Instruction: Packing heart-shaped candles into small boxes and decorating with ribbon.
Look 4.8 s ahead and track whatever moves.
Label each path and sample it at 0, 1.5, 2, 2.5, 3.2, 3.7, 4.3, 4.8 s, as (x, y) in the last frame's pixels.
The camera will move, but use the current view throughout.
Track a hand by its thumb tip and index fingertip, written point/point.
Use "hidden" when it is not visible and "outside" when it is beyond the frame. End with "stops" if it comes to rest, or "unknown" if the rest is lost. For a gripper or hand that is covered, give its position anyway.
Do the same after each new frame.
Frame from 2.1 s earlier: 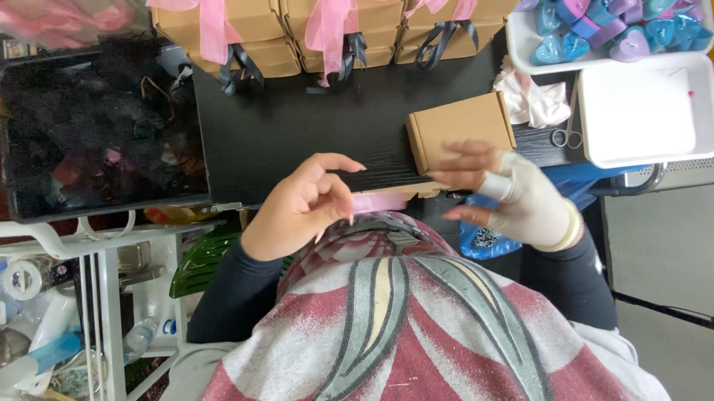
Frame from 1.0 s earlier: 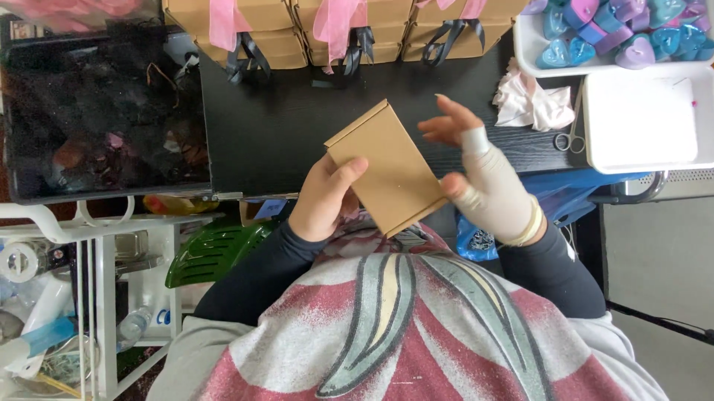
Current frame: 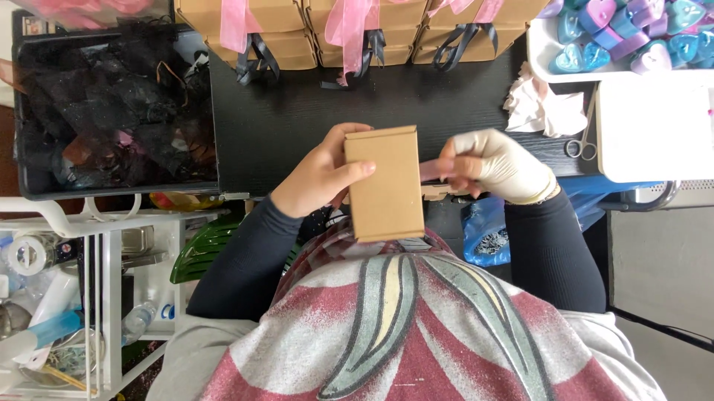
small brown cardboard box: (384, 184) (403, 149) (410, 163) (408, 165) (417, 167) (419, 163) (411, 152) (408, 163)
sheer pink ribbon: (435, 169) (449, 172) (490, 157) (512, 155) (524, 156) (479, 176) (424, 158) (421, 172)
left hand: (369, 167)/(367, 137) (478, 180)/(504, 129) (430, 227)/(458, 116) (423, 221)/(474, 146) (431, 220)/(470, 152) (457, 215)/(472, 139) (445, 160)/(473, 130) (428, 157)/(418, 99)
right hand: (446, 170)/(442, 179) (427, 174)/(428, 172) (536, 121)/(485, 122) (578, 122)/(553, 97) (599, 130)/(575, 106) (573, 224)/(564, 120) (387, 240)/(386, 220) (423, 147)/(426, 101)

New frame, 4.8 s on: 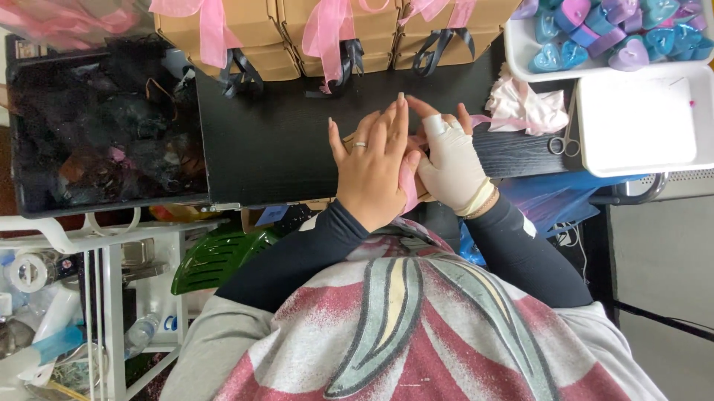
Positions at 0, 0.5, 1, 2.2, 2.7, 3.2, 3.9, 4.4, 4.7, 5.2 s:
small brown cardboard box: (396, 165) (404, 179) (413, 186) (430, 197) (452, 190) (476, 204) (441, 204) (399, 193) (385, 201) (383, 202)
sheer pink ribbon: (411, 173) (398, 172) (406, 179) (427, 197) (452, 190) (483, 202) (451, 202) (403, 191) (389, 198) (386, 199)
left hand: (416, 157)/(402, 101) (387, 172)/(389, 132) (392, 172)/(394, 131) (382, 191)/(390, 155) (365, 193)/(374, 184) (336, 228)/(378, 220) (380, 202)/(401, 201) (326, 181)/(387, 170) (309, 174)/(380, 168) (312, 173)/(377, 176)
right hand: (412, 147)/(411, 102) (417, 162)/(431, 151) (431, 198)/(441, 201) (467, 202)/(470, 224) (497, 192)/(493, 207) (530, 196)/(521, 200) (499, 196)/(489, 197) (474, 185)/(453, 184) (455, 197)/(432, 192) (450, 209)/(437, 212)

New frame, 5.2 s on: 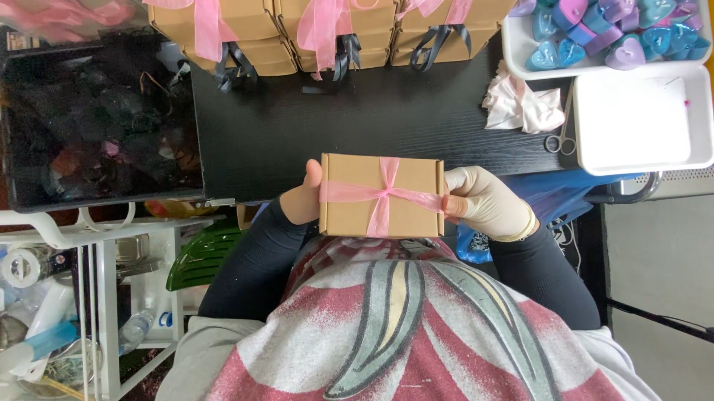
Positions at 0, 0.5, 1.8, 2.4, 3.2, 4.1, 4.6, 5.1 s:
small brown cardboard box: (382, 196) (393, 167) (402, 151) (406, 149) (408, 165) stops
sheer pink ribbon: (385, 193) (393, 164) (405, 149) (407, 148) (407, 159) (407, 160) (407, 155) (412, 154)
left hand: (309, 166)/(376, 170) (382, 167)/(356, 126) (407, 185)/(396, 185) (395, 189)/(392, 185) (320, 84)/(311, 47) (405, 172)/(398, 163) (412, 170)/(400, 167) (409, 167)/(401, 166)
right hand: (449, 203)/(436, 207) (437, 188)/(443, 202) (452, 160)/(453, 183) (453, 162)/(439, 178) (460, 169)/(441, 179) (461, 174)/(442, 181) (450, 166)/(445, 181) (413, 191)/(429, 170)

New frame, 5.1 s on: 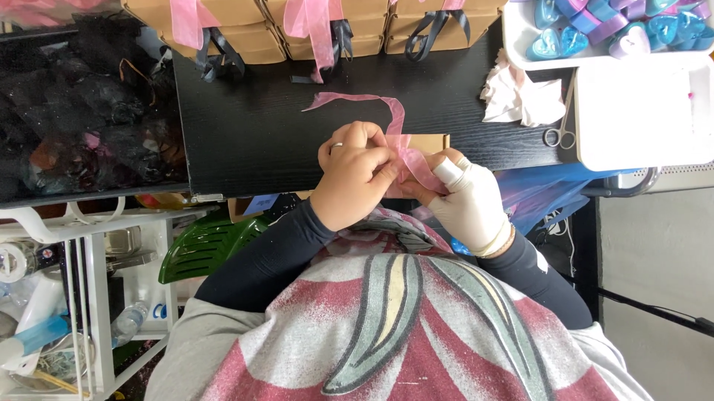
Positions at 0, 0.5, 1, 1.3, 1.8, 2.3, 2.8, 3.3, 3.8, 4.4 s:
small brown cardboard box: (402, 166) (402, 164) (405, 144) (401, 142) (412, 140) (413, 143) (411, 157) (408, 154) (406, 154) (406, 148)
sheer pink ribbon: (402, 154) (402, 155) (409, 149) (405, 143) (411, 139) (408, 143) (408, 158) (403, 155) (413, 157) (417, 149)
left hand: (399, 166)/(391, 165) (394, 163)/(390, 158) (403, 138)/(402, 131) (400, 167)/(359, 146) (346, 150)/(333, 136) (336, 155)/(344, 134) (348, 183)/(353, 182) (347, 188)/(354, 188) (396, 169)/(403, 155) (402, 153)/(414, 142)
right hand: (403, 191)/(418, 170) (418, 213)/(430, 200) (425, 230)/(423, 230) (433, 195)/(426, 207) (449, 154)/(436, 125) (426, 181)/(412, 143) (435, 181)/(408, 144) (435, 178)/(406, 143) (417, 185)/(408, 159) (414, 180)/(410, 162)

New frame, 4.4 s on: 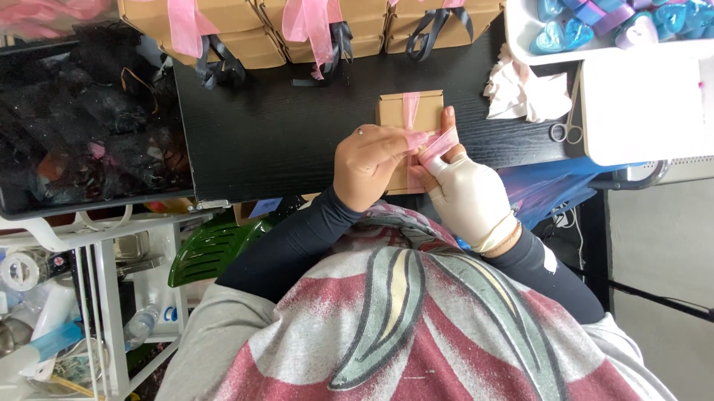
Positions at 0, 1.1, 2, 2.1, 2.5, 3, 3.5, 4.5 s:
small brown cardboard box: (411, 143) (415, 152) (399, 146) (399, 148) (399, 147) (410, 153) (425, 173) (415, 175)
sheer pink ribbon: (422, 143) (417, 159) (407, 153) (407, 154) (406, 154) (423, 160) (429, 180) (418, 175)
left hand: (407, 147)/(419, 136) (423, 157)/(428, 86) (408, 150)/(420, 133) (408, 155)/(420, 135) (407, 155)/(414, 144) (416, 160)/(421, 156) (426, 180)/(432, 182) (420, 182)/(412, 152)
right hand: (420, 174)/(415, 156) (395, 203)/(416, 220) (397, 181)/(403, 170) (396, 178)/(405, 169) (402, 182)/(429, 155) (443, 178)/(473, 152) (438, 172)/(455, 155) (430, 175)/(432, 174)

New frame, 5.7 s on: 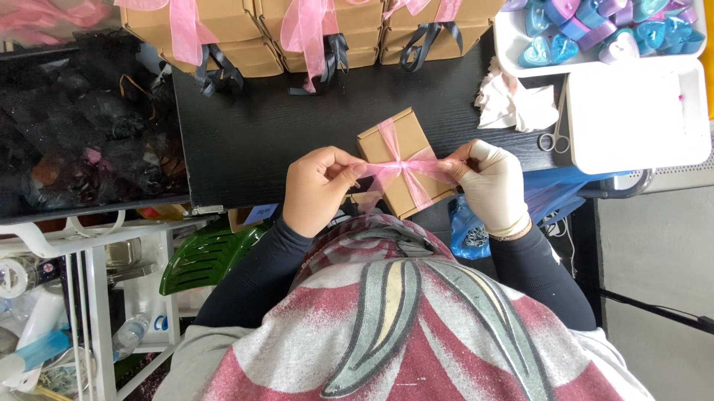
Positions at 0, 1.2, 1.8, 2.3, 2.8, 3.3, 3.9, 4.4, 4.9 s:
small brown cardboard box: (406, 163) (401, 153) (238, 61) outside hidden hidden hidden hidden hidden
sheer pink ribbon: (403, 166) (407, 156) (254, 63) outside hidden hidden hidden hidden hidden
left hand: (364, 168)/(360, 166) (308, 182)/(303, 180) (250, 174)/(242, 174) (236, 170)/(223, 161) (240, 165)/(233, 160) (299, 221)/(292, 219) (372, 191)/(350, 169) (373, 193)/(349, 165) (353, 200)/(334, 179)
right hand: (442, 164)/(447, 166) (412, 205)/(415, 118) (288, 139)/(226, 4) outside outside (412, 243)/(409, 236) (376, 176)/(372, 170) (371, 181)/(363, 168) (349, 179)/(347, 171)

